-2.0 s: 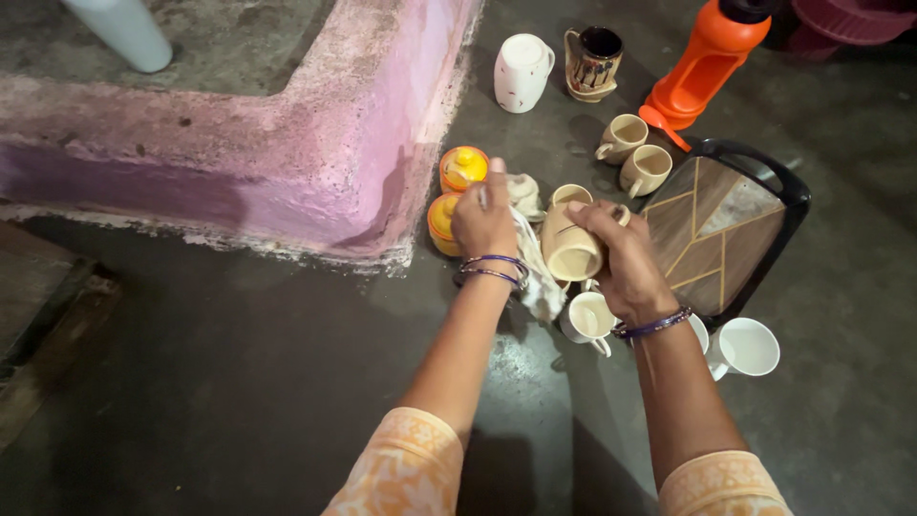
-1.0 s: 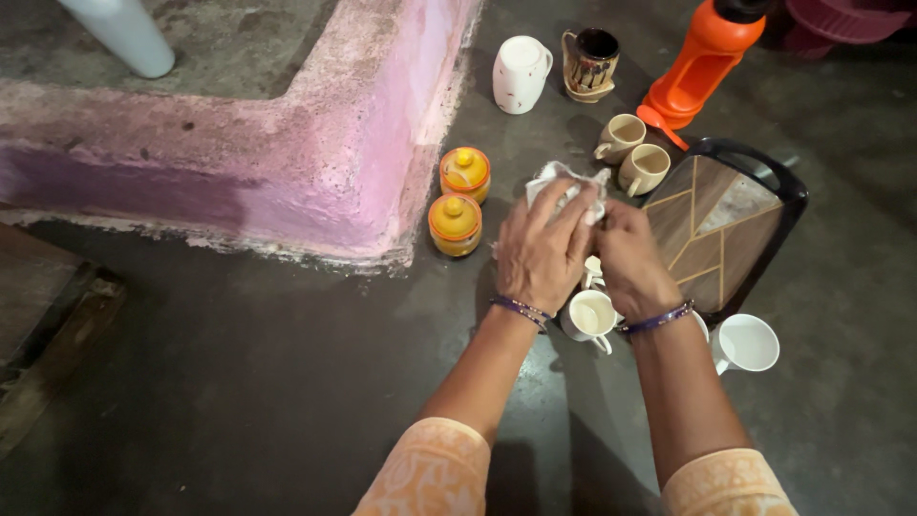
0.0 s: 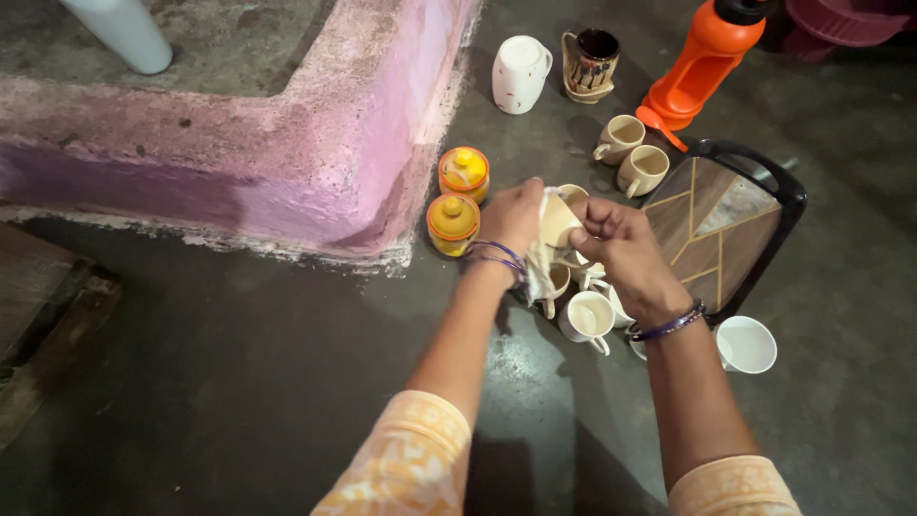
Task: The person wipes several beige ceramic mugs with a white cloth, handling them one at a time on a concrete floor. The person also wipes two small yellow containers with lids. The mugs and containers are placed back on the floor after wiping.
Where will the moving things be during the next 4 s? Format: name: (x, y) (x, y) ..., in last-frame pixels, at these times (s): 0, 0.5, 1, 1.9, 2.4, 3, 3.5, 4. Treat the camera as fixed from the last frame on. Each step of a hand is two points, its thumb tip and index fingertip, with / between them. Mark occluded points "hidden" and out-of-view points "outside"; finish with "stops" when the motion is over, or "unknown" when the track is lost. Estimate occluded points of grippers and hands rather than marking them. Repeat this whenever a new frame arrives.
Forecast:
white cloth: (540, 251) (563, 180) (543, 252) (549, 179) (548, 245) (542, 210) (564, 193) (575, 193)
beige ceramic mug: (560, 222) (560, 223) (559, 223) (578, 209) (569, 216) (568, 228) (577, 218) (581, 215)
left hand: (534, 178)/(535, 201) (589, 222)/(592, 191) (532, 184)/(540, 200) (574, 196)/(567, 175) (529, 176)/(540, 182) (553, 194)/(545, 173) (565, 199)/(565, 175) (577, 205)/(583, 175)
right hand: (569, 238)/(558, 227) (591, 225)/(579, 212) (573, 224)/(553, 221) (590, 204)/(567, 219) (578, 218)/(561, 226) (565, 225)/(552, 241) (564, 228)/(553, 224) (577, 218)/(565, 220)

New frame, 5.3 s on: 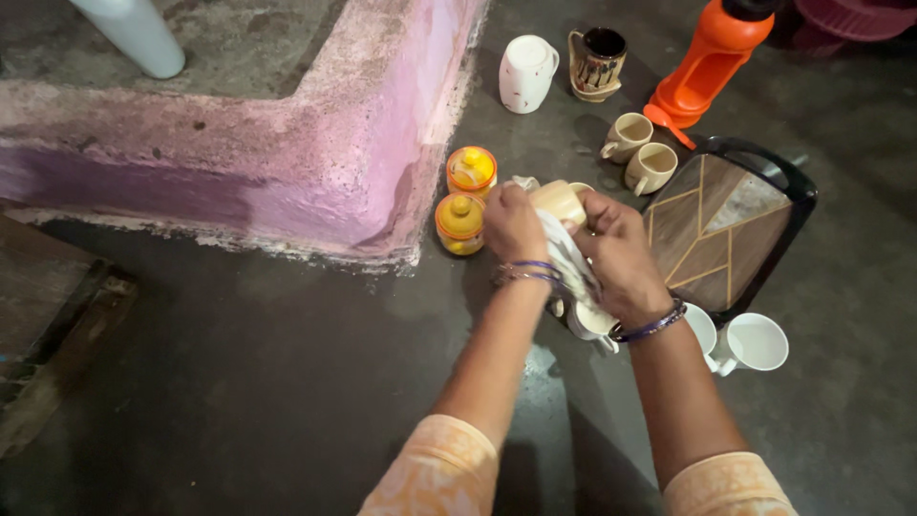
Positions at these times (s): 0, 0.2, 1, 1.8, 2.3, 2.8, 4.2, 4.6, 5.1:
white cloth: (562, 251) (550, 204) (568, 216) (588, 232) (624, 267) (609, 279) (576, 243) (539, 202) (509, 219)
beige ceramic mug: (557, 205) (577, 199) (592, 198) (606, 235) (616, 235) (624, 251) (595, 220) (580, 202) (598, 190)
left hand: (513, 184)/(522, 192) (552, 199)/(534, 183) (548, 195)/(543, 172) (590, 180)/(584, 198) (644, 243)/(621, 244) (649, 290)/(629, 262) (571, 182)/(566, 193) (558, 186)/(537, 177) (509, 215)/(508, 191)
right hand: (555, 230)/(545, 207) (578, 212)/(574, 198) (595, 206)/(591, 195) (619, 185)/(599, 197) (627, 192)/(609, 211) (614, 199)/(604, 212) (591, 216)/(583, 218) (578, 193)/(567, 202) (606, 196)/(595, 183)

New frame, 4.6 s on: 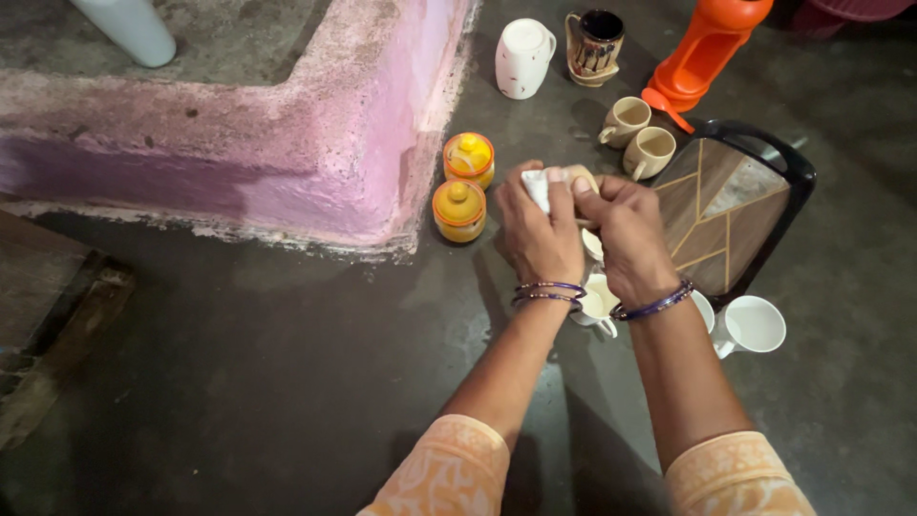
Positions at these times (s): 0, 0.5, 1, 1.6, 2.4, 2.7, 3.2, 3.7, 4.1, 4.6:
white cloth: (537, 191) (507, 208) (511, 190) (514, 186) (538, 168) (566, 165) (582, 161) (571, 175) (609, 187) (604, 252)
beige ceramic mug: (579, 189) (597, 178) (566, 142) (542, 158) (535, 163) stops
beige ceramic mug: (649, 152) (649, 152) (649, 152) (649, 152) (649, 152) (649, 152) (647, 152) (648, 190) (634, 215) (619, 253)
left hand: (556, 173)/(535, 165) (508, 205)/(506, 181) (517, 195)/(507, 168) (521, 191)/(509, 164) (550, 169)/(535, 143) (573, 174)/(562, 136) (591, 168)/(574, 131) (570, 158)/(545, 148) (621, 182)/(616, 185) (636, 267)/(628, 255)
right hand: (576, 181)/(565, 190) (606, 183)/(594, 171) (557, 154)/(568, 140) (529, 174)/(530, 164) (563, 159)/(573, 144) (628, 158)/(655, 137) (640, 159)/(649, 159) (672, 156)/(660, 163) (655, 167)/(627, 182) (599, 201)/(592, 230)

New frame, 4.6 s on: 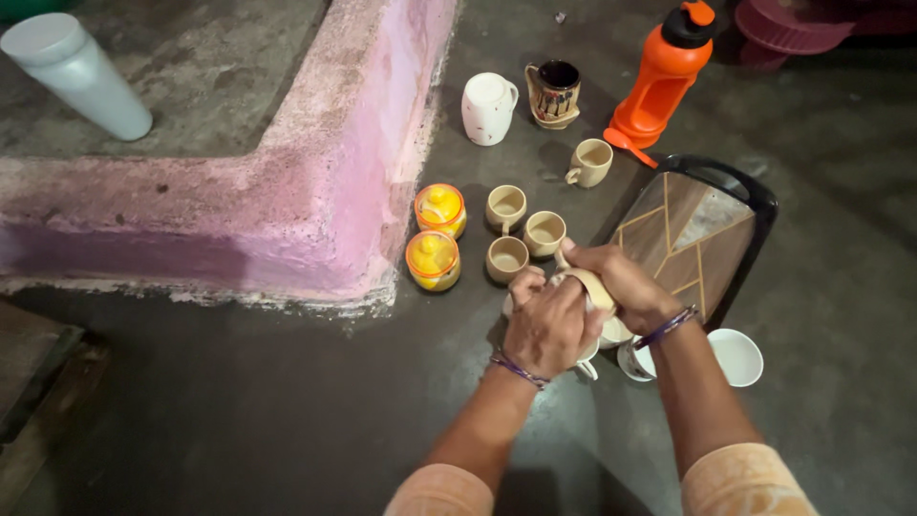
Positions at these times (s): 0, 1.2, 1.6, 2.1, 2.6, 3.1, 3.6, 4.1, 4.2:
white cloth: (570, 294) (569, 321) (566, 296) (555, 315) (506, 262) (538, 270) (536, 282) (545, 237) (539, 233)
beige ceramic mug: (587, 291) (571, 280) (591, 294) (563, 283) (558, 277) (550, 279) (545, 253) (567, 253) (563, 250)
left hand: (601, 308)/(594, 295) (533, 244)/(547, 271) (598, 307)/(585, 298) (526, 236)/(539, 259) (447, 221)/(484, 236) (531, 228)/(538, 240) (520, 226)/(530, 229) (565, 248)/(553, 222) (553, 233)/(547, 219)
right hand: (564, 242)/(560, 269) (559, 245)/(567, 254) (572, 247)/(565, 262) (561, 247)/(558, 250) (561, 240)/(568, 257) (552, 265)/(542, 267) (550, 255)/(542, 251) (588, 198)/(566, 248) (582, 202)/(564, 250)

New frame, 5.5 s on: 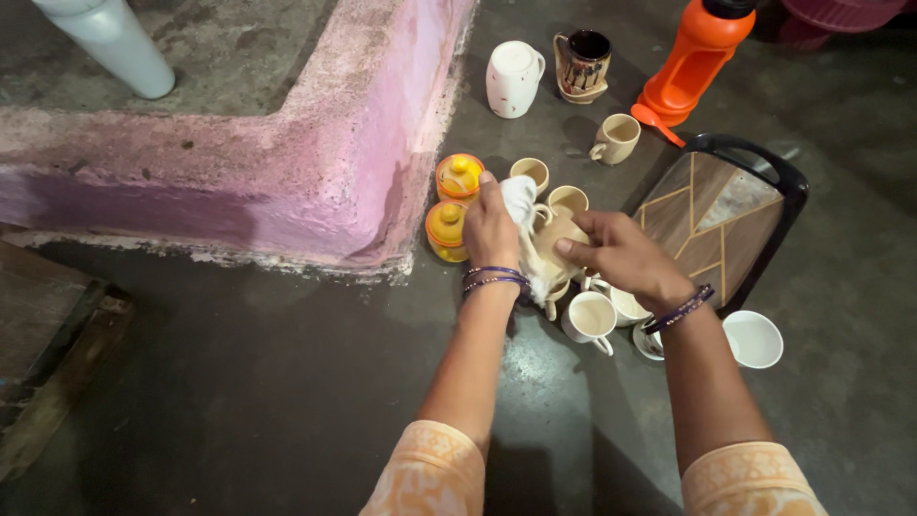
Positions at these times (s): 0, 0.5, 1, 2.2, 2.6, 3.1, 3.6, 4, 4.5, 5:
white cloth: (524, 229) (550, 223) (555, 214) (567, 225) (552, 231) (566, 254) (571, 194) (541, 273) (593, 215) (572, 222)
beige ceramic mug: (559, 247) (568, 263) (573, 255) (579, 248) (583, 231) (578, 228) (574, 225) (570, 221) (605, 182) (602, 197)
left hand: (497, 172)/(519, 186) (560, 207)/(543, 213) (565, 213)/(551, 205) (570, 232)/(574, 216) (552, 209)/(573, 194) (557, 187)/(556, 196) (596, 203)/(593, 173) (544, 187)/(570, 209) (565, 210)/(563, 170) (565, 204)/(562, 186)
right hand: (557, 247)/(553, 249) (560, 258)/(560, 260) (568, 245)/(562, 245) (601, 207)/(576, 224) (581, 233)/(571, 226) (572, 255)/(556, 233) (590, 244)/(566, 214) (587, 250)/(571, 229) (611, 202)/(604, 175) (614, 204)/(602, 182)

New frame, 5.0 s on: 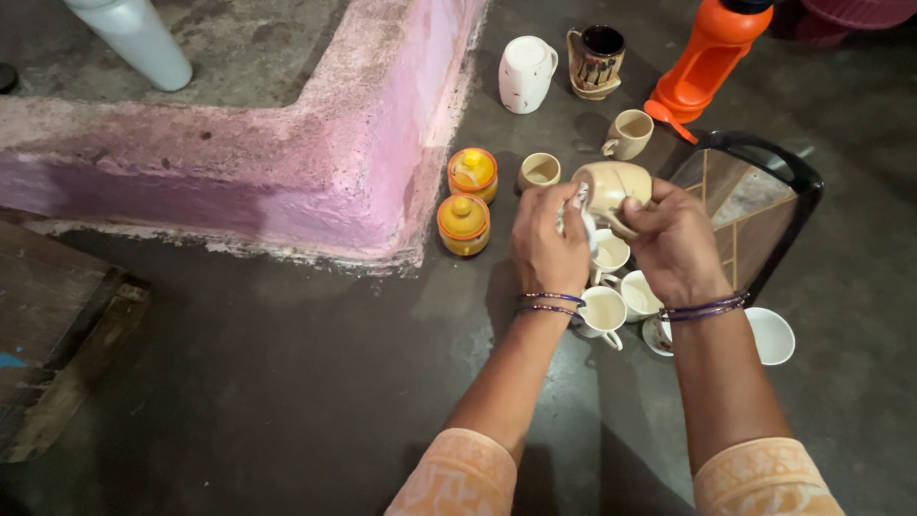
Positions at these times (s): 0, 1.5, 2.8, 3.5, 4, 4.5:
white cloth: (582, 218) (490, 293) (499, 274) (580, 192) (576, 170) (570, 170)
beige ceramic mug: (613, 193) (529, 218) hidden hidden hidden hidden
left hand: (575, 199)/(573, 181) (490, 240)/(482, 254) (524, 238)/(491, 222) (563, 161)/(568, 140) (555, 139)/(561, 137) (552, 142)/(563, 130)
right hand: (624, 201)/(613, 179) (532, 222)/(528, 211) (517, 282)/(517, 264) (606, 177)/(620, 169) (607, 141)/(630, 138) (627, 137)/(640, 139)

